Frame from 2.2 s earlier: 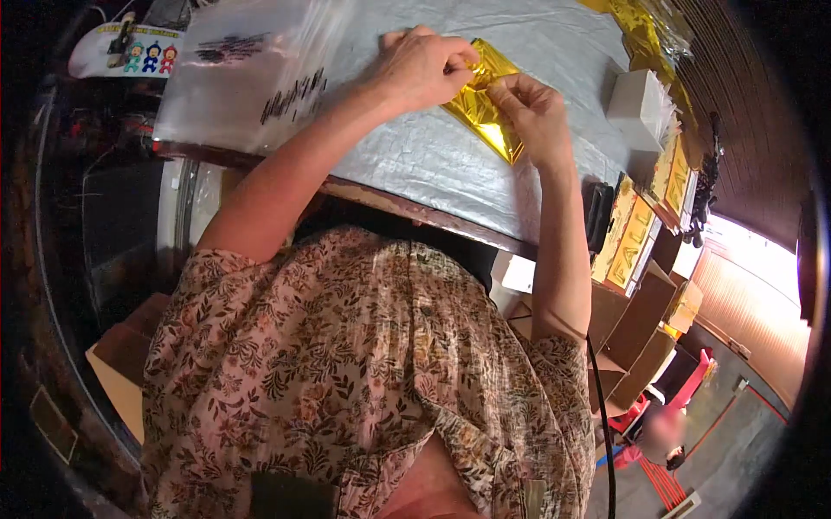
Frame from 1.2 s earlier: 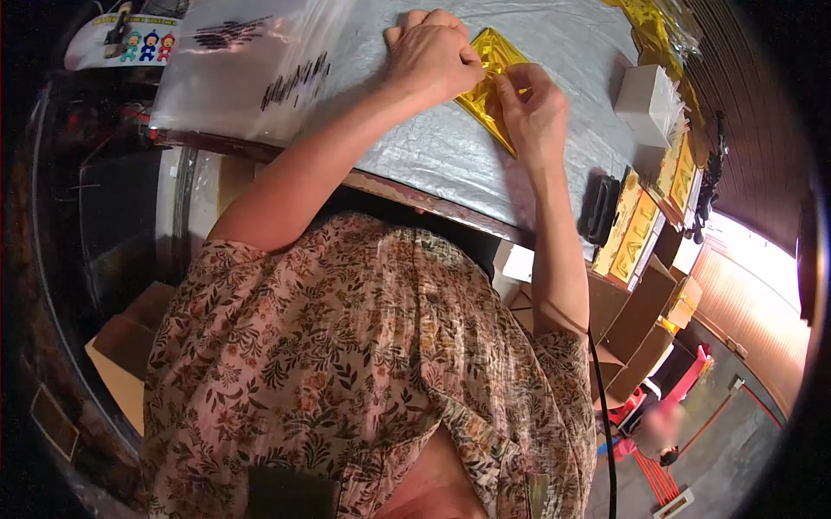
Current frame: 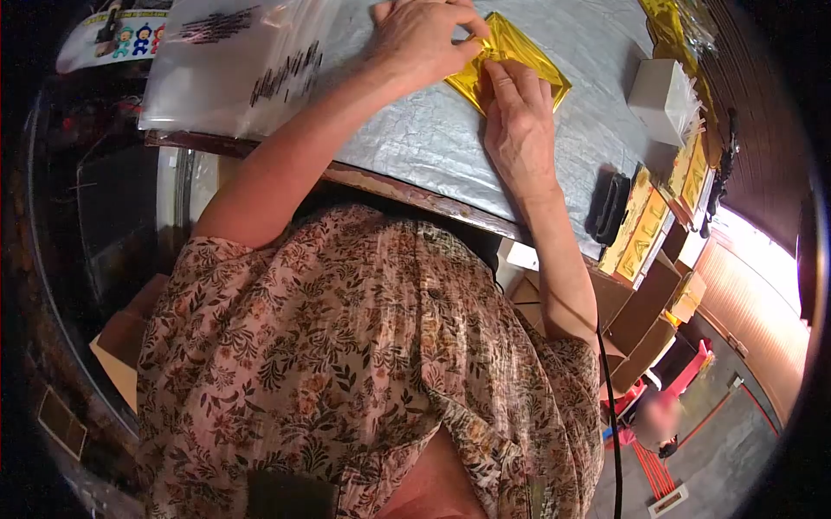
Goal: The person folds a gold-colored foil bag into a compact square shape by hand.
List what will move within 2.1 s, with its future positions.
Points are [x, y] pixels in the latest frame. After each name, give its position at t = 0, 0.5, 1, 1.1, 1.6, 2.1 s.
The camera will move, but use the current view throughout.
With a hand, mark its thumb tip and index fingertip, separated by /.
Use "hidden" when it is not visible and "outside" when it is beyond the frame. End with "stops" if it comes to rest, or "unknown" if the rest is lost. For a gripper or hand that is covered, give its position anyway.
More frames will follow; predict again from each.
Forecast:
folded gold foil bag: [505, 73] [500, 71] [503, 70] [506, 71] [516, 79] [512, 92]
left hand: [477, 43]/[478, 32] [463, 35]/[465, 13] [459, 58]/[463, 14] [472, 57]/[494, 18] [489, 81]/[522, 32] [489, 99]/[528, 42]
right hand: [499, 96]/[490, 60] [502, 95]/[486, 56] [503, 99]/[488, 56] [505, 98]/[488, 56] [492, 94]/[492, 59] [535, 99]/[542, 61]

